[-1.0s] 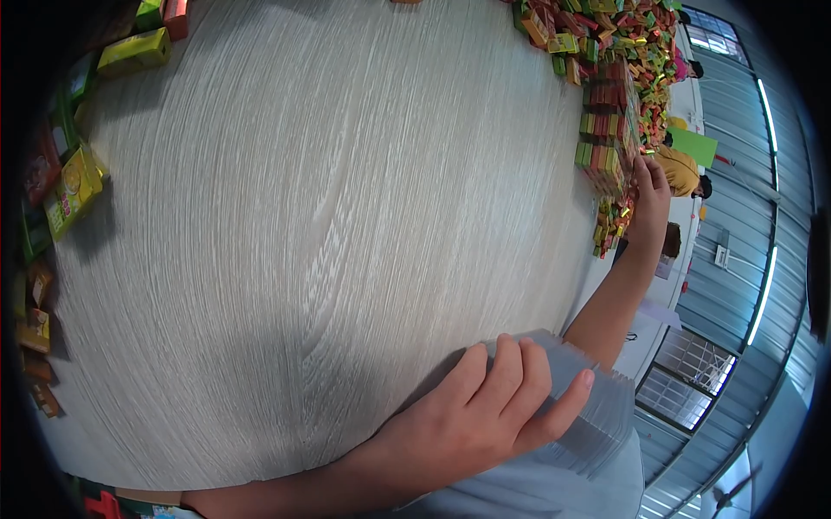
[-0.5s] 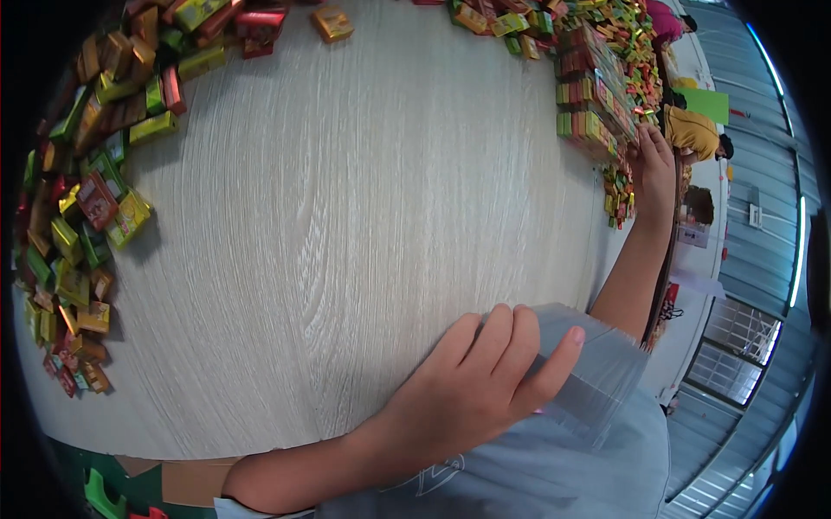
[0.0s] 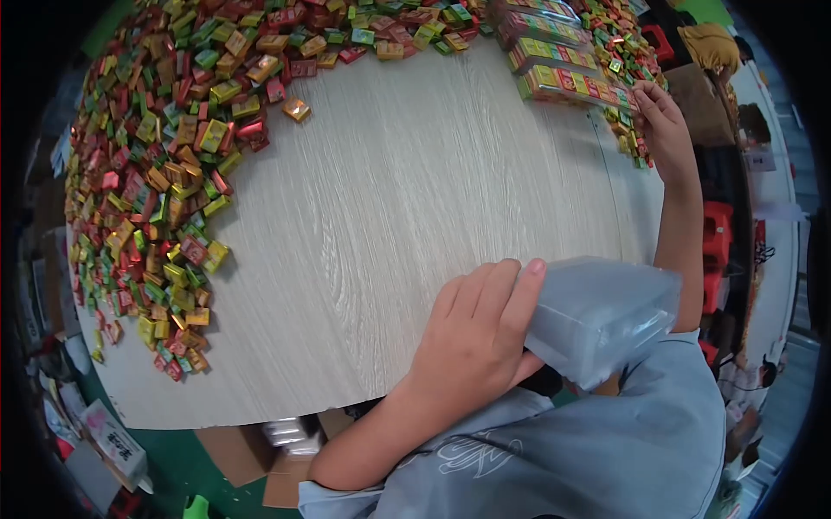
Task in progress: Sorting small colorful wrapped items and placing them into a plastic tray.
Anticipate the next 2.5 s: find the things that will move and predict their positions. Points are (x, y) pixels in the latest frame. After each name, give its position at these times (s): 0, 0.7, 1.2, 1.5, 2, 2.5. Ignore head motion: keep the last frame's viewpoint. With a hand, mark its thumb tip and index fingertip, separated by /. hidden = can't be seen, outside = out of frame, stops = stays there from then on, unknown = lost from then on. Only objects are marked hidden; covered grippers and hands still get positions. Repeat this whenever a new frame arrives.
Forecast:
clear tray filled with colorful wrapped items: (582, 86) (537, 119) (539, 113) (547, 118) (567, 121) (569, 121)
left hand: (538, 346)/(542, 256) (392, 158)/(389, 119) (497, 143)/(504, 127) (509, 138)/(519, 129) (522, 143)/(522, 132) (529, 149)/(525, 138)
right hand: (638, 91)/(630, 87) (581, 118)/(591, 110) (567, 107)/(580, 102) (579, 112)/(590, 109) (615, 99)/(621, 79) (540, 41)/(528, 6)

